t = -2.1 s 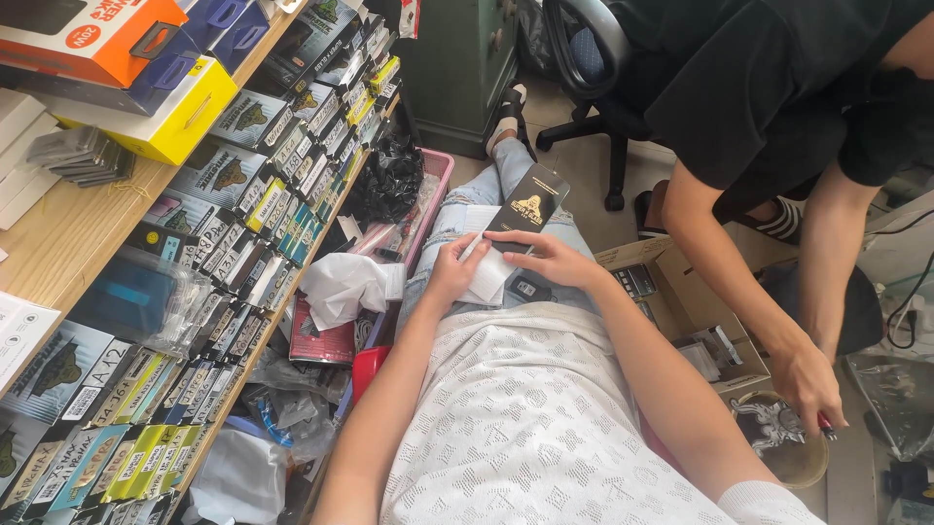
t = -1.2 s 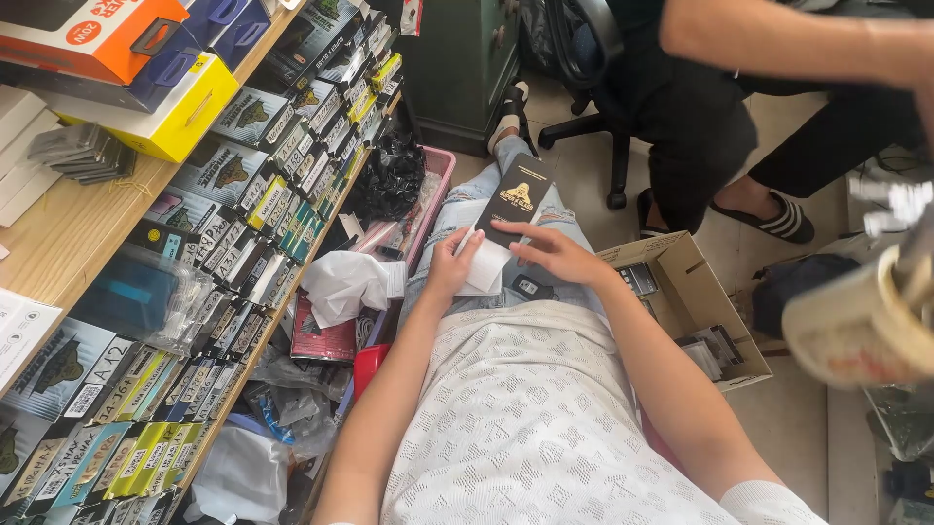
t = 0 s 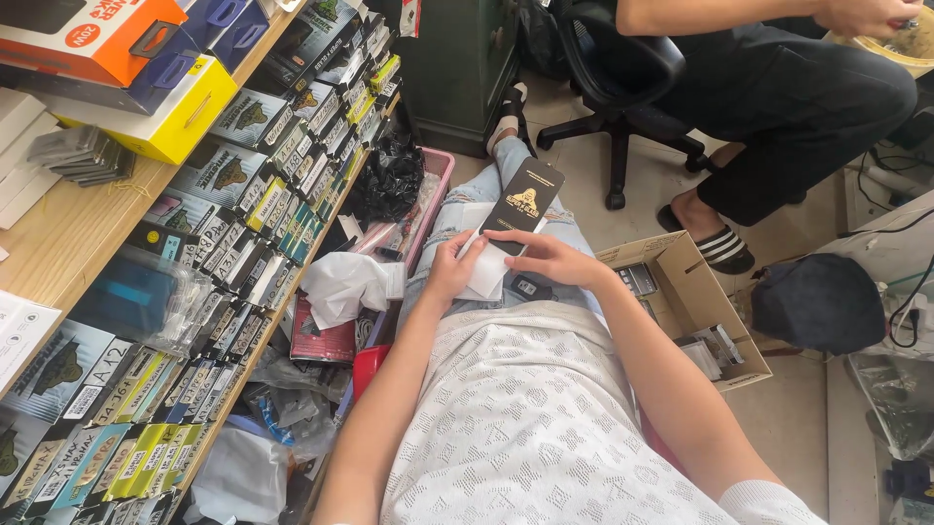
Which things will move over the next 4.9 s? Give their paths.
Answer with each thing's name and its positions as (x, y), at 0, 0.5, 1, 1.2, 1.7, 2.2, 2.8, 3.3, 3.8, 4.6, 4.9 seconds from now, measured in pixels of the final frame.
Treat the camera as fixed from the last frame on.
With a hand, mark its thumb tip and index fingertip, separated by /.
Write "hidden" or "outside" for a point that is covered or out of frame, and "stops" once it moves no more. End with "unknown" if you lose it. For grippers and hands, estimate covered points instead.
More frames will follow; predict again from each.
black screen protector with gold logo: (522, 204) (530, 217) (527, 208) (529, 216) (524, 206) (511, 223) (562, 175) (543, 188) (521, 208) (518, 204) (513, 208)
right hand: (509, 260)/(491, 233) (536, 213)/(551, 168) (511, 243)/(497, 217) (536, 207)/(546, 172) (539, 202)/(545, 216) (524, 215)/(522, 220) (568, 187)/(571, 180) (557, 194)/(553, 183) (530, 215)/(528, 204) (530, 223)/(535, 191) (523, 229)/(522, 207)

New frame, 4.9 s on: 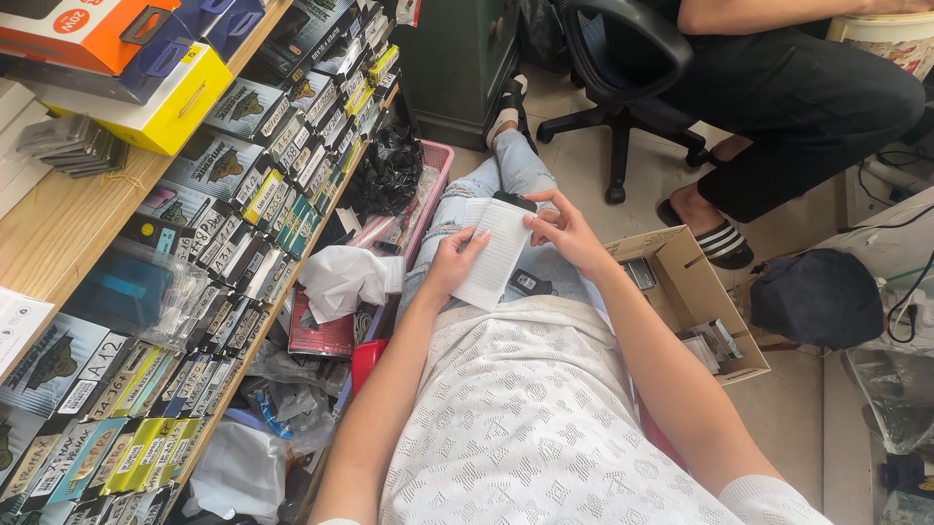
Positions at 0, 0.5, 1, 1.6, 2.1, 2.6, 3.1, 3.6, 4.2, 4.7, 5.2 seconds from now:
white paper sleeve: (493, 254) (493, 255) (512, 243) (675, 245) (678, 348) (694, 347) hidden hidden hidden hidden hidden
white paper sleeve: (476, 209) (476, 209) (476, 209) (476, 209) (476, 209) (476, 209) (495, 238) (497, 243) (501, 249) stops
left hand: (493, 233)/(497, 232) (493, 233)/(497, 230) (476, 225)/(492, 227) (485, 227)/(508, 229) (487, 227)/(509, 230) (487, 236)/(506, 231) (498, 244)/(500, 221) (501, 247)/(491, 213) (504, 247)/(496, 215) (506, 246)/(505, 239) (510, 247)/(509, 240)
right hand: (524, 223)/(523, 201) (519, 227)/(517, 211) (546, 205)/(551, 188) (710, 261)/(723, 253) (691, 351)/(701, 342) (671, 363)/(692, 353) (587, 216)/(585, 203) (531, 205)/(528, 200) (539, 203)/(536, 207) (540, 196)/(532, 200) (535, 207)/(531, 213)

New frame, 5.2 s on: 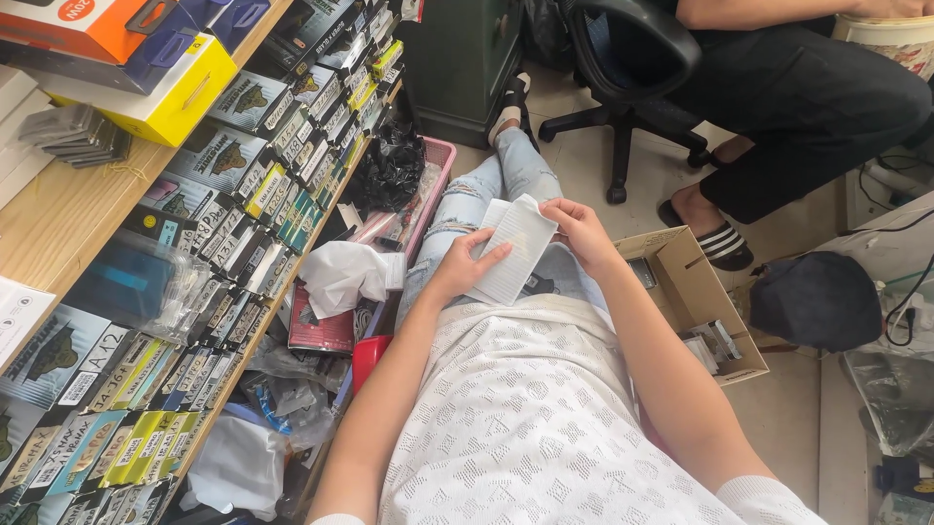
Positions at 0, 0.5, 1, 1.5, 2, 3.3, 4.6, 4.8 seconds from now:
white paper sleeve: (515, 251) (517, 245) (507, 229) (497, 256) (491, 253) (493, 259) (492, 256) (484, 251)
black screen protector with gold logo: hidden (549, 192) (607, 169) (533, 203) (519, 198) (528, 201) (522, 198) (511, 189)
left hand: (515, 246)/(514, 239) (511, 244)/(510, 239) (497, 229)/(499, 227) (490, 228)/(493, 229) (485, 224)/(489, 224) (496, 229)/(500, 228) (483, 226)/(487, 226) (479, 220)/(484, 223)
right hand: (541, 206)/(536, 213) (559, 188)/(553, 198) (639, 170)/(630, 190) (557, 185)/(554, 201) (524, 219)/(513, 191) (515, 220)/(504, 193) (526, 210)/(520, 180) (502, 247)/(485, 224)

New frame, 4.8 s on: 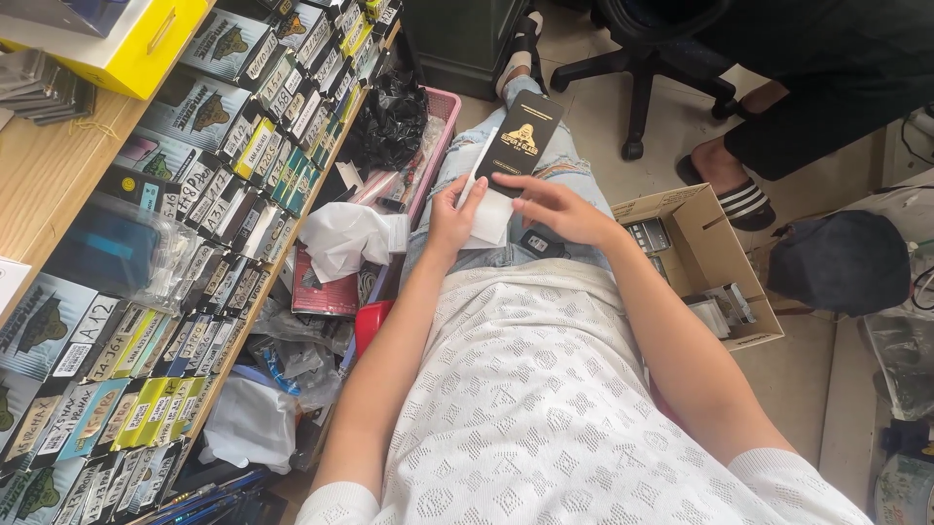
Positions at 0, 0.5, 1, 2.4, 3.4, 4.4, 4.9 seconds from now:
black screen protector with gold logo: (520, 143) (532, 152) (528, 150) (531, 152) stops
right hand: (510, 208)/(491, 183) (562, 148)/(563, 114) (560, 152)/(576, 105) (515, 211)/(499, 176) (512, 207)/(495, 179) (520, 199)/(503, 173) (534, 174)/(535, 130)

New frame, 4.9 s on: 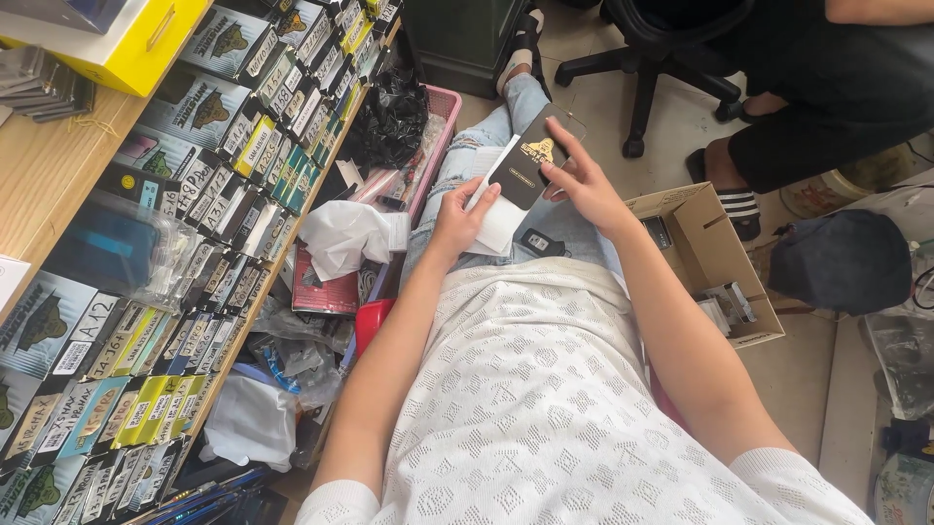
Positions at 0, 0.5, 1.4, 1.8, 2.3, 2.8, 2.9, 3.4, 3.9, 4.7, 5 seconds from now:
white paper sleeve: (499, 219) (494, 216) (502, 222) (496, 226) (504, 211) (509, 212) (511, 212) (518, 194) (514, 194) (528, 182) (581, 163)
black screen protector with gold logo: (536, 155) (527, 146) (545, 156) (540, 162) (573, 120) (570, 132) (560, 140) (565, 131) (552, 134) hidden hidden
right hand: (535, 171)/(536, 127) (532, 190)/(515, 187) (553, 152)/(549, 154) (557, 148)/(560, 160) (582, 131)/(582, 130) (582, 135)/(571, 143) (571, 142)/(562, 150) (566, 147)/(577, 123) (552, 160)/(565, 117) (560, 156)/(562, 137) (637, 127)/(640, 115)

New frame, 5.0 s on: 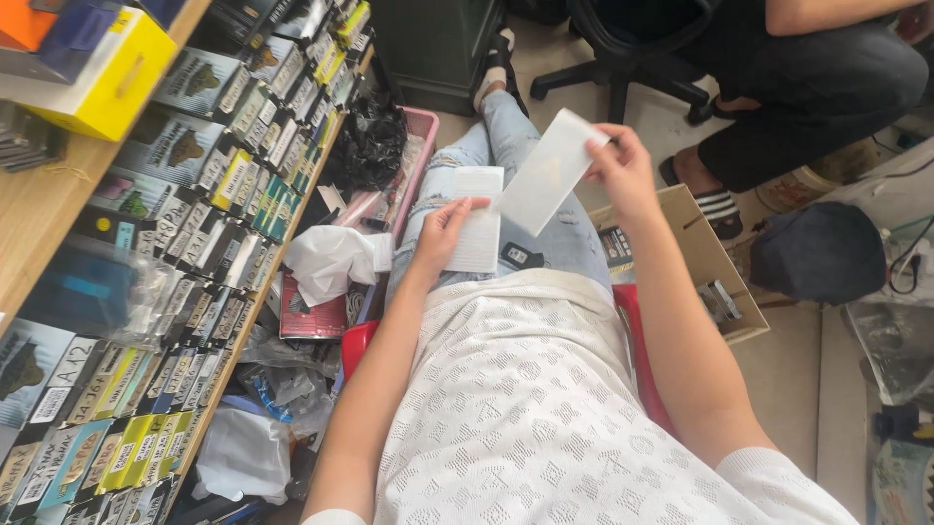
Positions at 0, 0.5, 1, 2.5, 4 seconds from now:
white paper sleeve: (552, 172) (680, 250) (671, 312) hidden hidden
left hand: (465, 198)/(484, 198) (469, 202)/(489, 201) (470, 201)/(489, 201) (491, 223)/(475, 177) (491, 218)/(486, 208)
right hand: (602, 135)/(605, 123) (712, 253)/(719, 249) (680, 323)/(687, 312) (503, 171)/(500, 182) (543, 140)/(545, 156)

